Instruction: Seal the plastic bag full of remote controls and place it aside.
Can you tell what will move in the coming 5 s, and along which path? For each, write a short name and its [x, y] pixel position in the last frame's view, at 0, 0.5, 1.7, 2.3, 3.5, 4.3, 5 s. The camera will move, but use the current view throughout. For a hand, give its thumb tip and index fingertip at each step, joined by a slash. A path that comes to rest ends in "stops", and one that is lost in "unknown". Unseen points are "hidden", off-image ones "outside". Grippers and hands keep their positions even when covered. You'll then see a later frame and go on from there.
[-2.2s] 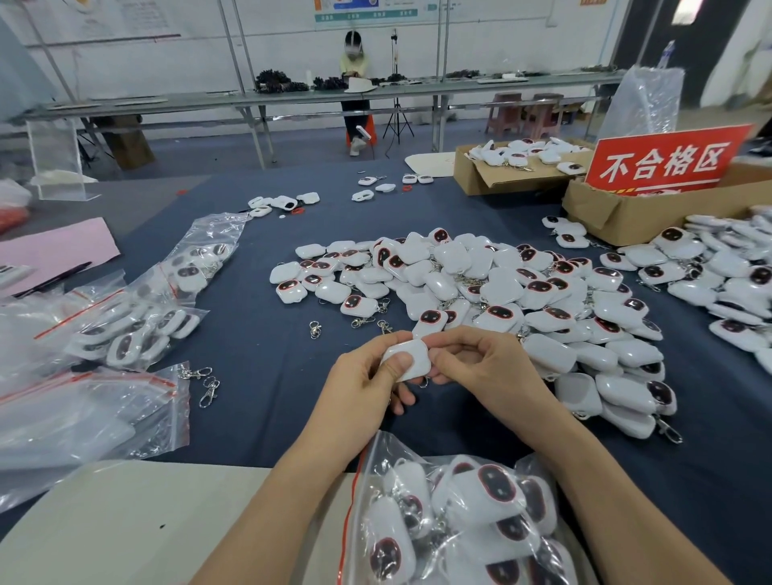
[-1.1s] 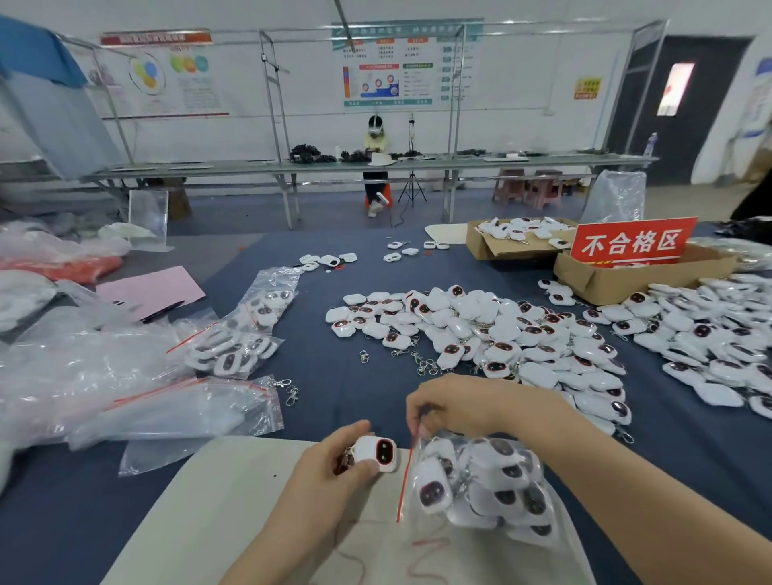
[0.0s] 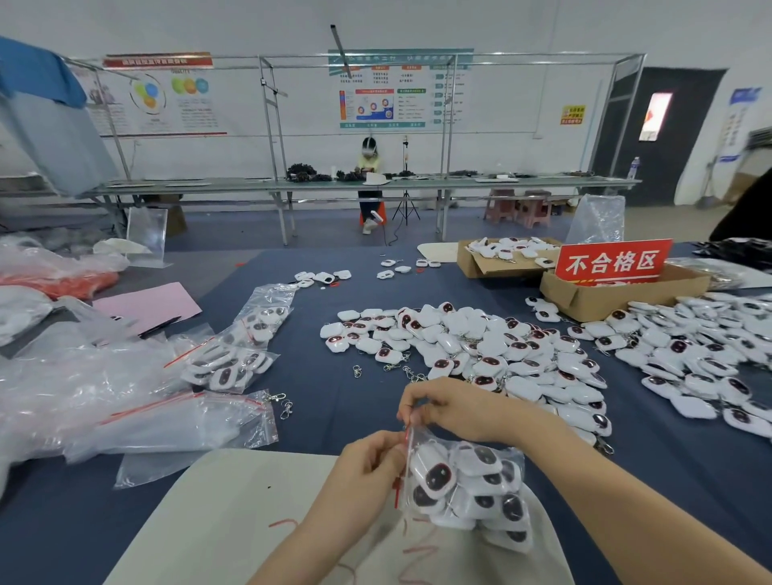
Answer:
clear zip bag full of white remotes: [466, 485] [457, 486] [458, 399] [453, 407] stops
left hand: [400, 448]/[420, 450] [346, 436]/[358, 426] [426, 384]/[428, 378] [419, 357]/[427, 360] [420, 363]/[426, 372] [444, 359]/[446, 362] [471, 360]/[467, 367]
right hand: [413, 413]/[406, 423] [404, 422]/[394, 412] [491, 354]/[487, 342] [494, 358]/[495, 339] [490, 359]/[477, 363] [478, 362]/[473, 364] [477, 361]/[470, 362]

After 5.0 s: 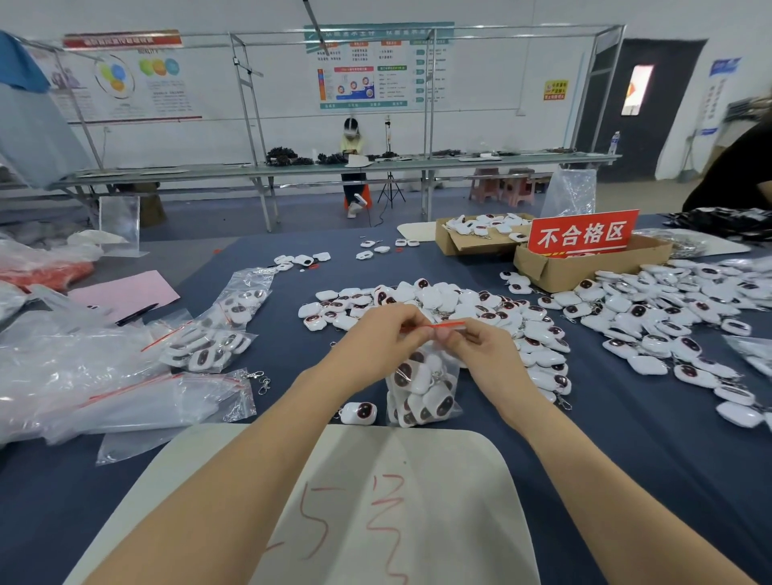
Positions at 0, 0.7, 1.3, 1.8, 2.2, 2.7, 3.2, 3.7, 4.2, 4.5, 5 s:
clear zip bag full of white remotes: [423, 378] [423, 378] [432, 376] [425, 373] [404, 367] [214, 365] [170, 383] stops
clear zip bag with red seal: hidden hidden hidden hidden hidden hidden hidden [107, 417] [100, 316] [299, 279] [438, 400]
left hand: [433, 327]/[431, 334] [436, 323]/[437, 334] [401, 336]/[397, 349] [387, 330]/[386, 337] [372, 310]/[388, 329] [169, 336]/[184, 338] [133, 368]/[105, 368] [76, 413]/[72, 414] [58, 253]/[58, 250] [263, 285]/[249, 266] [382, 398]/[384, 424]
right hand: [439, 327]/[432, 328] [441, 328]/[442, 334] [461, 324]/[462, 338] [465, 320]/[452, 324] [445, 302]/[433, 301] [308, 344]/[304, 335] [364, 352]/[353, 341] [293, 358]/[282, 345] [300, 345]/[287, 336] [338, 293]/[325, 300] [476, 388]/[486, 371]

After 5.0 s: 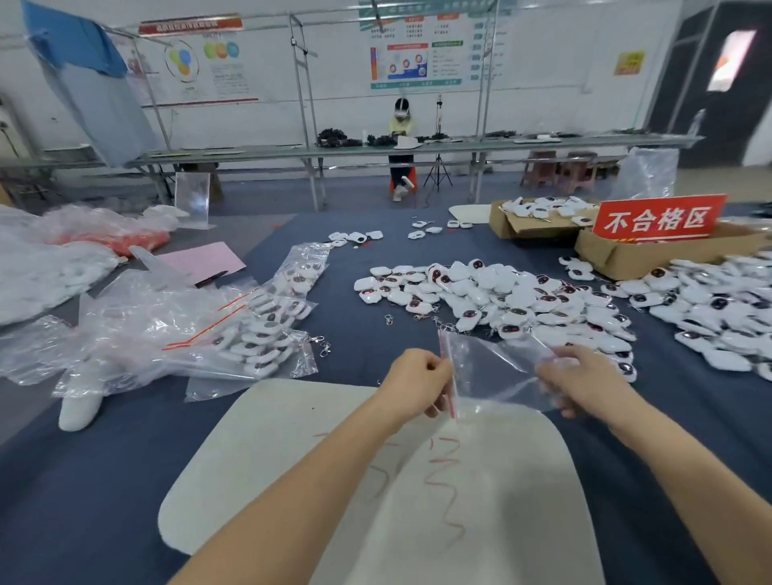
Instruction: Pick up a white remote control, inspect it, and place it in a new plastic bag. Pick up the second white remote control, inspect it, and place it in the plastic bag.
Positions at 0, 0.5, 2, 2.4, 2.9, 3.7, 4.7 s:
white keychain remote control: [416, 382] [417, 381] [411, 354] [449, 408] [451, 397] [463, 392] [485, 424]
clear zip bag with red seal: [497, 374] [521, 408] [528, 392] [517, 401] [512, 406] [506, 413] [495, 403]
left hand: [443, 367]/[445, 391] [404, 360]/[402, 362] [408, 352]/[414, 349] [447, 392]/[461, 402] [452, 391]/[452, 396] [452, 368]/[451, 371] [436, 349]/[441, 346]
right hand: [537, 367]/[547, 352] [543, 358]/[540, 347] [449, 384]/[465, 393] [463, 394]/[462, 403] [458, 379]/[465, 394] [469, 370]/[470, 384] [483, 331]/[477, 341]

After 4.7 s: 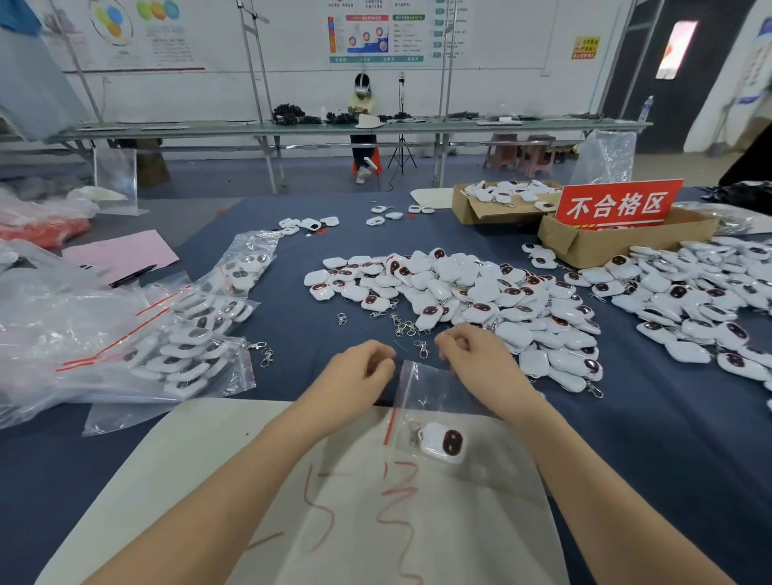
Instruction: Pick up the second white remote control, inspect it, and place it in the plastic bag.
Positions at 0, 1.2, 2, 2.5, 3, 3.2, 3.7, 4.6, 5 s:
white keychain remote control: [428, 317] [417, 329] [420, 331] [418, 330] [422, 325] stops
left hand: [389, 356]/[395, 352] [411, 334]/[417, 322] [417, 332]/[424, 320] [421, 344]/[423, 321] [428, 341]/[424, 307] [415, 330]/[429, 311] [417, 329]/[422, 317] stops
right hand: [442, 334]/[436, 344] [422, 334]/[417, 316] [425, 333]/[422, 323] [426, 333]/[420, 320] [429, 325]/[431, 311] [430, 327]/[424, 315] [428, 329]/[424, 315] [427, 331]/[430, 323] [429, 328]/[430, 321]

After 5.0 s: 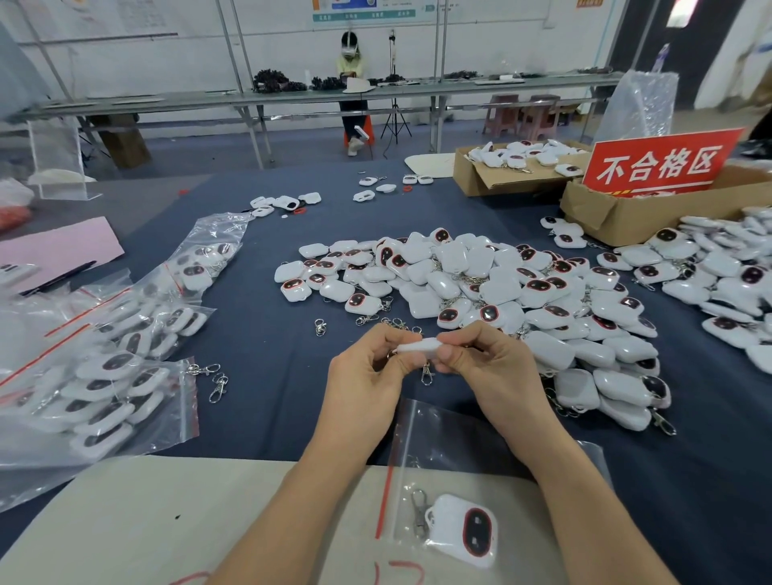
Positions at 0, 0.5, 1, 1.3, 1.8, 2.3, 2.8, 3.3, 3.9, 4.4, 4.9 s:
white keychain remote control: [420, 346] [425, 346] [425, 343] [423, 342] [424, 340] [422, 344] [415, 352] [415, 352] [434, 346] [422, 354] [416, 367]
left hand: [415, 351]/[425, 341] [411, 331]/[427, 328] [421, 343]/[427, 330] [409, 343]/[419, 331] [413, 344]/[418, 326] [411, 340]/[403, 317] [404, 345]/[415, 339] [405, 331]/[409, 331] [415, 345]/[432, 334] [401, 333]/[419, 330] [397, 333]/[412, 358]
right hand: [433, 347]/[435, 341] [428, 348]/[431, 339] [434, 348]/[435, 339] [435, 345]/[423, 329] [435, 348]/[427, 336] [430, 348]/[430, 328] [418, 360]/[423, 350] [423, 355]/[427, 341] [440, 346]/[436, 340] [431, 334]/[429, 348] [430, 339]/[413, 342]

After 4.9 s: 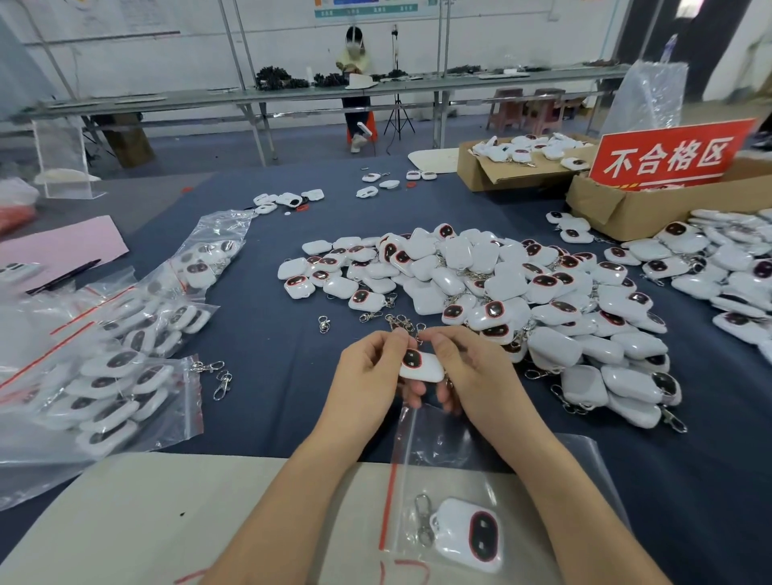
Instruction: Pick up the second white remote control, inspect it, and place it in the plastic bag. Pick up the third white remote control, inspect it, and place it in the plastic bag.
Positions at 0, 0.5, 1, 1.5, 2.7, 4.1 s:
clear zip bag with red seal: [481, 487] [481, 487] [481, 487] [490, 502] [497, 513] [449, 490]
white keychain remote control: [421, 364] [420, 364] [430, 346] [295, 381] hidden [460, 499]
white keychain remote control: [489, 315] [489, 315] [489, 315] [489, 315] [489, 315] [441, 337]
left hand: [401, 330]/[417, 355] [402, 336]/[418, 331] [424, 336]/[423, 315] [300, 366]/[313, 355] [372, 475]/[410, 439] [420, 343]/[435, 331]
right hand: [435, 335]/[417, 339] [439, 339]/[417, 338] [429, 339]/[417, 328] [431, 410]/[389, 441] [414, 419]/[390, 454] [470, 315]/[462, 324]

